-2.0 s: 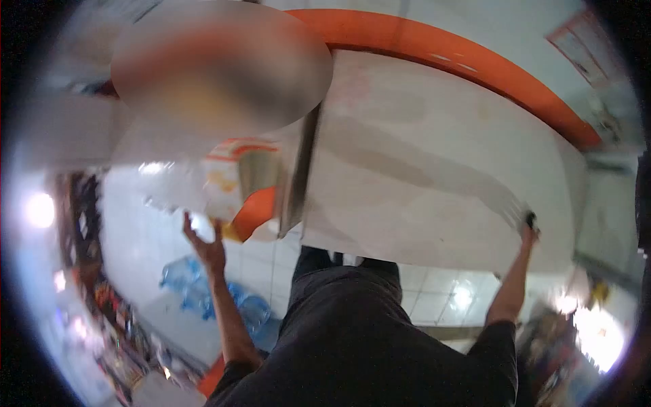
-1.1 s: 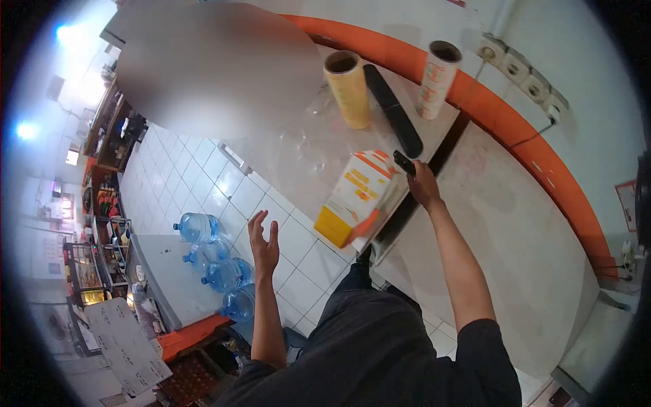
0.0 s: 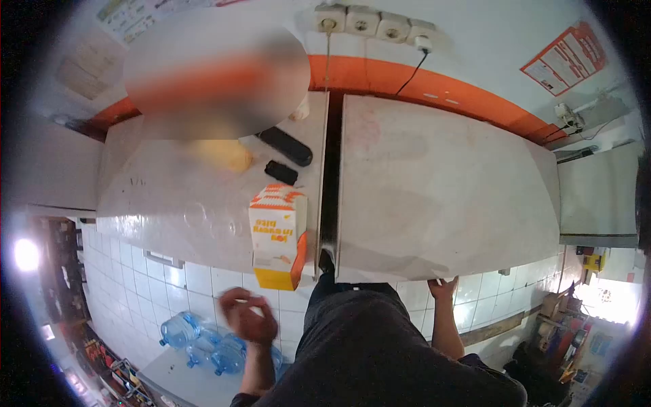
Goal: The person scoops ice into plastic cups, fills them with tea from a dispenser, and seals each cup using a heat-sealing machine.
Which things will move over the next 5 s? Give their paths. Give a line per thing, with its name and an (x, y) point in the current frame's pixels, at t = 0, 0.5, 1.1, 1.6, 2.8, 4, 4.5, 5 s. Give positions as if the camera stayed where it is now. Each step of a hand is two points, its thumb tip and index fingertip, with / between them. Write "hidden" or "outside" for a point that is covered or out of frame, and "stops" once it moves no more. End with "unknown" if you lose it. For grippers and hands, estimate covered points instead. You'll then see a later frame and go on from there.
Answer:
white chest freezer lid: (442, 188) (454, 189) (479, 187) (516, 112) (482, 99) hidden hidden hidden
metal ice scoop: hidden hidden hidden (489, 235) hidden (395, 206) (394, 215) (392, 223)
clear plastic cup: hidden hidden hidden hidden (202, 267) (389, 234) (416, 241) (408, 246)
left hand: (254, 292)/(254, 292) (326, 263)/(334, 265) (322, 273)/(325, 271) (440, 262)/(426, 227) (194, 284)/(183, 263) (397, 240)/(381, 234) (418, 246)/(410, 234) (410, 251)/(403, 240)
right hand: (458, 271)/(438, 269) (470, 266)/(455, 264) (501, 269)/(488, 266) (592, 137)/(583, 137) (460, 209)/(459, 203) (406, 211)/(400, 207) (408, 203)/(410, 203) (401, 223)/(400, 224)

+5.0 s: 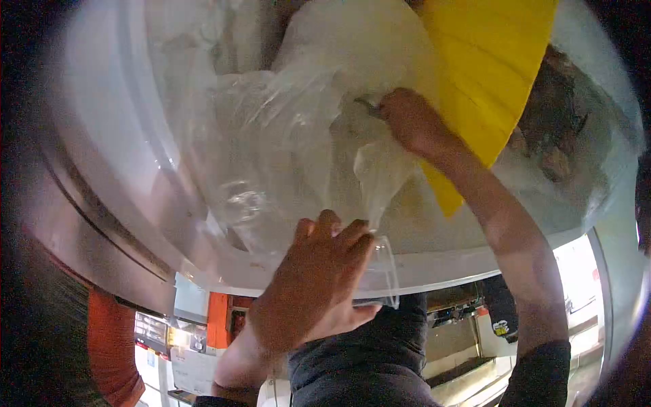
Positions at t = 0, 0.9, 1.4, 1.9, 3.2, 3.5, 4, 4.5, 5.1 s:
metal ice scoop: (368, 106) (331, 119) (316, 113) (331, 121) (349, 92) (347, 115) (350, 95) (365, 108) (393, 133)
clear plastic bag of ice: (320, 112) (355, 106) (352, 111) (353, 114) (342, 102) stops
clear plastic cup: (374, 271) (370, 250) (374, 249) (372, 249) (341, 276) (350, 272) (352, 278) (329, 277) (328, 271)
left hand: (373, 296)/(370, 238) (356, 279)/(345, 211) (352, 281)/(351, 215) (340, 279)/(346, 208) (329, 272)/(346, 220) (330, 277)/(345, 216) (346, 279)/(358, 221) (344, 279)/(352, 225) (333, 262)/(333, 198)
right hand: (391, 113)/(390, 111) (352, 125)/(352, 122) (326, 116)/(328, 113) (337, 124)/(336, 127) (368, 117)/(371, 104) (363, 112)/(362, 108) (346, 112)/(347, 104) (340, 113)/(350, 109) (447, 142)/(443, 129)

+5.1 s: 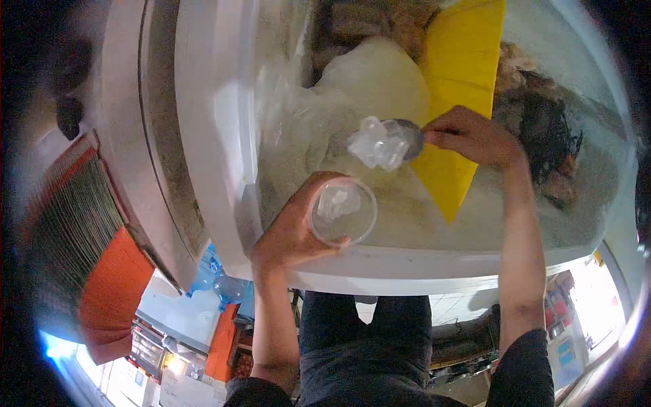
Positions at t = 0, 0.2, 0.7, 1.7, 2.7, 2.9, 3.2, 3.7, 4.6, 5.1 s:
metal ice scoop: (392, 141) (409, 175) (396, 186) (421, 204) (514, 246) (553, 225) (561, 225) hidden (396, 143) (400, 150)
clear plastic cup: (342, 211) (339, 198) (339, 192) (334, 197) (60, 286) (60, 253) (42, 287) hidden hidden hidden
clear plastic cup: hidden hidden hidden hidden (48, 224) (48, 224) (48, 224) hidden (330, 271) (334, 267)
left hand: (346, 237)/(348, 176) (352, 224)/(341, 165) (357, 215)/(340, 158) (360, 212)/(336, 152) (65, 263)/(57, 271) (66, 233)/(60, 240) (64, 244)/(31, 234) unknown
right hand: (427, 137)/(428, 135) (454, 164)/(454, 166) (437, 182)/(446, 182) (470, 212)/(469, 205) (552, 308)/(550, 291) (576, 298)/(575, 287) (579, 311)/(581, 306) unknown

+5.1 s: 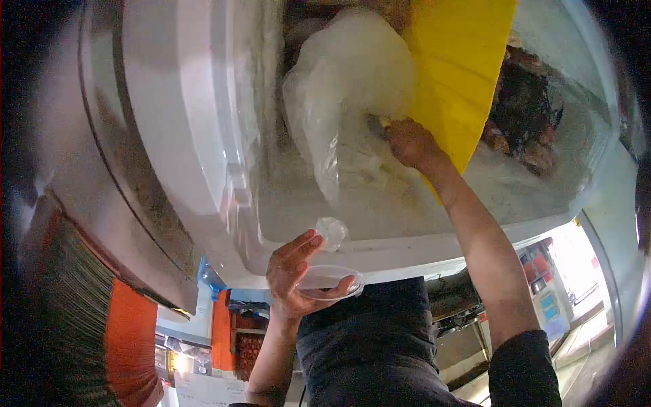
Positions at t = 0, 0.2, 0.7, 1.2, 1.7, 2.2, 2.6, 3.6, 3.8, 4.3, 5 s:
metal ice scoop: (377, 125) (370, 139) (365, 116) (366, 142) (328, 129) hidden hidden hidden hidden (333, 122) (328, 133)
clear plastic bag of ice: (348, 92) (348, 92) (348, 92) (348, 92) (348, 92) (348, 92) (348, 92) (368, 133) (374, 141) (357, 170) (362, 147)
clear plastic cup: (330, 265) (329, 263) (346, 239) (322, 252) (322, 258) (321, 260) (380, 246) (294, 275) (313, 278) (319, 303) (314, 291)
left hand: (352, 272)/(306, 251) (350, 275)/(309, 247) (361, 252)/(348, 207) (341, 262)/(307, 226) (344, 266)/(304, 238) (342, 269)/(302, 241) (381, 259)/(397, 211) (304, 293)/(291, 223) (337, 283)/(287, 226) (328, 289)/(278, 240) (331, 309)/(274, 250)
right hand: (391, 135)/(390, 134) (392, 144)/(393, 142) (392, 122)/(392, 122) (379, 142)/(379, 136) (365, 129)/(367, 124) (370, 137)/(376, 132) (395, 147)/(396, 139) (358, 146)/(353, 142) (386, 132)/(384, 129) (341, 136)/(339, 134) (357, 136)/(354, 132)

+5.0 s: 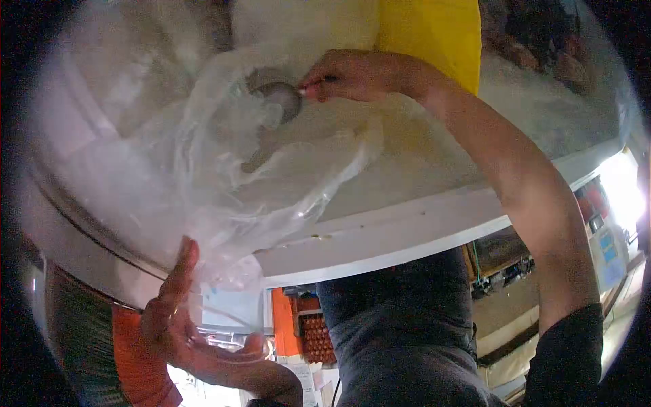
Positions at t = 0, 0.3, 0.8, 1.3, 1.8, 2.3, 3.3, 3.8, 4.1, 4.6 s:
metal ice scoop: (275, 104) (339, 117) (346, 262) (273, 90) (278, 116) (360, 201) (479, 124) (416, 364) (431, 303) (462, 343)
clear plastic bag of ice: (249, 117) (202, 105) (167, 100) (250, 117) (262, 112) (277, 56) stops
clear plastic cup: (229, 310) (218, 286) (240, 239) (233, 284) (234, 281) (257, 216) outside outside (81, 372) hidden
left hand: (258, 329)/(182, 270) (258, 293)/(170, 241) (289, 240)/(176, 201) (266, 284)/(189, 268) (267, 277)/(182, 261) (292, 220)/(207, 167) outside outside unknown
right hand: (307, 95)/(311, 90) (438, 98)/(432, 77) (537, 371)/(557, 338) (293, 98)/(296, 95) (308, 102)/(313, 98) (507, 227)/(493, 172) (554, 206)/(553, 180) outside/(540, 341) (504, 394)/(544, 316) outside/(542, 344)

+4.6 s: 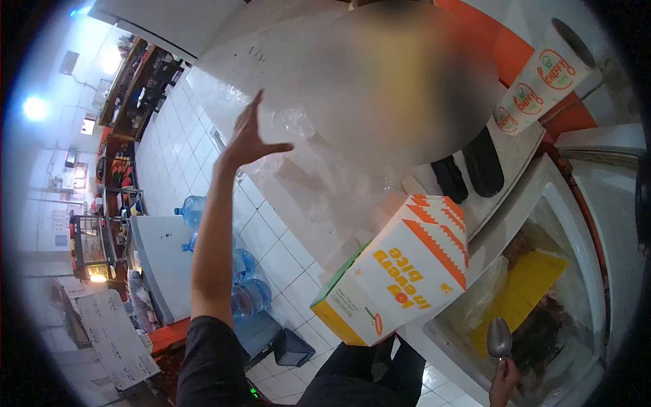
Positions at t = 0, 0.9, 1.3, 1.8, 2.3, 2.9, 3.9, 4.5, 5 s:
metal ice scoop: (498, 338) (496, 334) (450, 305) (474, 282) hidden hidden hidden (475, 321) (489, 383)
clear plastic bag of ice: (484, 293) (484, 293) (484, 293) (484, 298) (490, 325) (480, 383) (501, 378) (489, 342) (484, 363)
clear plastic cup: (384, 190) (417, 325) (426, 395) (464, 330) (485, 356) outside outside (469, 373) (454, 386)
left hand: (289, 141)/(264, 90) (326, 182)/(332, 135) (370, 390)/(390, 355) (461, 334)/(462, 309) (455, 366)/(476, 339) outside/(456, 400) outside/(472, 401) (450, 382)/(468, 361) (450, 392)/(477, 374)
right hand: (500, 361)/(504, 354) (501, 353)/(503, 350) (457, 310)/(458, 308) (476, 289)/(476, 285) (458, 283)/(456, 281) (445, 328)/(444, 324) (479, 329)/(477, 324) (480, 326)/(475, 321) (504, 390)/(504, 386)

